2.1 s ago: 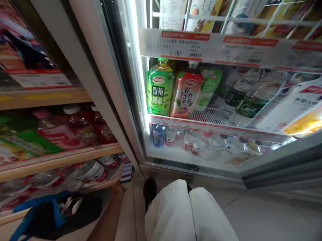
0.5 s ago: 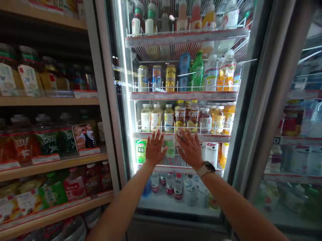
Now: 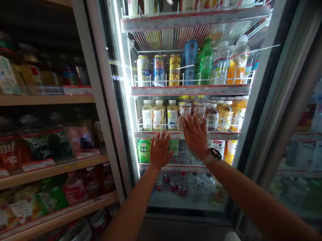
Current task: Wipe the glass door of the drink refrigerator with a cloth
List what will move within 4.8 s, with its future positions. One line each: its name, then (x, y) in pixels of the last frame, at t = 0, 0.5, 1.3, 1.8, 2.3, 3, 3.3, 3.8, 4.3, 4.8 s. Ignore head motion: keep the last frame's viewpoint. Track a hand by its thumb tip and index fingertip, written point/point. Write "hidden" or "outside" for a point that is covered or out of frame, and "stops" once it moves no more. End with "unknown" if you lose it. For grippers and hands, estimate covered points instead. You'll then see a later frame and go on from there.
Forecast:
off-white cleaning cloth: (187, 125) (179, 191) outside hidden hidden outside outside outside outside outside
left hand: (174, 151)/(169, 135) (169, 154)/(164, 138) (133, 211)/(135, 196) (124, 206)/(123, 196) (145, 206)/(147, 196) outside (180, 231)/(179, 236) outside/(182, 220) (175, 233)/outside outside

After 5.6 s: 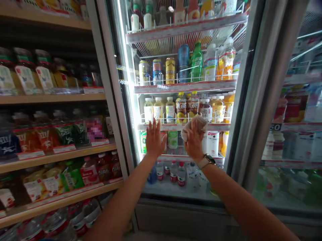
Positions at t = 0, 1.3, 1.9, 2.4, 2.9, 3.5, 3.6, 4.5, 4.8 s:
off-white cleaning cloth: (194, 127) (176, 138) (174, 133) (179, 113) (177, 140) (180, 143) (180, 136) (177, 111) (176, 141)
right hand: (186, 137)/(182, 127) (176, 147)/(167, 137) (176, 143)/(166, 133) (179, 126)/(168, 116) (180, 148)/(170, 142) (182, 152)/(171, 145) (181, 145)/(172, 136) (175, 123)/(171, 110) (177, 149)/(169, 140)

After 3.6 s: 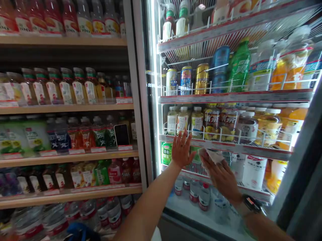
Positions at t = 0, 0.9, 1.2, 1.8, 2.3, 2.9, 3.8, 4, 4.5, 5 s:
off-white cleaning cloth: (211, 157) (212, 128) (205, 162) (206, 138) (207, 141) (206, 145) (203, 141) (204, 160) (197, 141) (188, 123)
left hand: (196, 151)/(190, 134) (195, 151)/(190, 134) (195, 151)/(190, 134) (195, 152)/(190, 134) (196, 151)/(190, 134) (193, 147)/(190, 134) (190, 145)/(191, 134) (190, 146)/(190, 134) (187, 146)/(189, 134) (174, 143)/(169, 130)
right hand: (211, 168)/(201, 157) (207, 141)/(204, 127) (205, 171)/(197, 160) (202, 149)/(197, 136) (204, 153)/(199, 140) (204, 156)/(197, 143) (197, 149)/(197, 134) (202, 169)/(199, 155) (196, 149)/(191, 135) (183, 133)/(182, 117)

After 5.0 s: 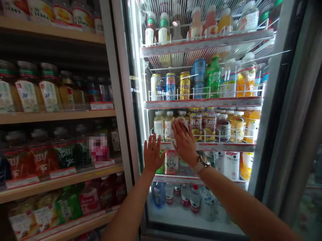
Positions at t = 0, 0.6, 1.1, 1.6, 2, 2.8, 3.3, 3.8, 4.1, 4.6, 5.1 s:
off-white cleaning cloth: (179, 129) (174, 129) (163, 153) (163, 149) (162, 140) (172, 136) (180, 166) (208, 153) (216, 160) (231, 159) (259, 127)
left hand: (166, 151)/(160, 137) (166, 153)/(159, 138) (155, 150)/(149, 137) (162, 159)/(149, 138) unknown
right hand: (174, 139)/(174, 123) (171, 138)/(168, 124) (162, 160)/(152, 152) (162, 160)/(152, 149) (162, 149)/(152, 139) (173, 148)/(165, 136) (186, 173)/(171, 167) (206, 162)/(201, 151) (216, 166)/(208, 157) (229, 168)/(225, 155) (244, 135)/(256, 119)

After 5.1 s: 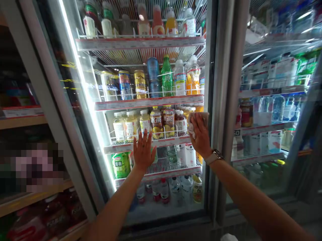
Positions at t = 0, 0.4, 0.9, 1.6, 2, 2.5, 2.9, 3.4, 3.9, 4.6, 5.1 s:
off-white cleaning cloth: (196, 124) (198, 162) (206, 132) (207, 122) (203, 165) (206, 128) (202, 155) (200, 148) (182, 119) (167, 119) (158, 158)
left hand: (155, 146)/(150, 134) (184, 145)/(184, 132) stops
right hand: (189, 132)/(192, 117) (196, 168)/(194, 157) (200, 138)/(205, 125) (200, 127)/(208, 113) (199, 169)/(201, 158) (197, 133)/(205, 119) (196, 158)/(199, 147) (195, 154)/(197, 143) (177, 126)/(178, 111) (166, 128)/(161, 113) (160, 165)/(148, 159)

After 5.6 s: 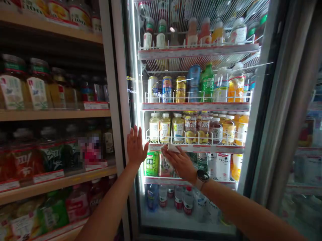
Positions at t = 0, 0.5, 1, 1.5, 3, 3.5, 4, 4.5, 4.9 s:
off-white cleaning cloth: (171, 150) (156, 112) (150, 149) (145, 140) (144, 134) (148, 133) (150, 161) (150, 139) (140, 139)
left hand: (148, 142)/(140, 129) (148, 144)/(139, 130) (147, 148)/(137, 131) (145, 148)/(132, 132) (142, 147)/(136, 132) (160, 136)/(143, 125) (155, 166)/(153, 156) (156, 147)/(152, 135) (143, 143)/(138, 131)
right hand: (172, 161)/(161, 151) (154, 123)/(146, 110) (152, 160)/(140, 156) (146, 153)/(136, 146) (142, 148)/(135, 135) (167, 144)/(164, 129) stops

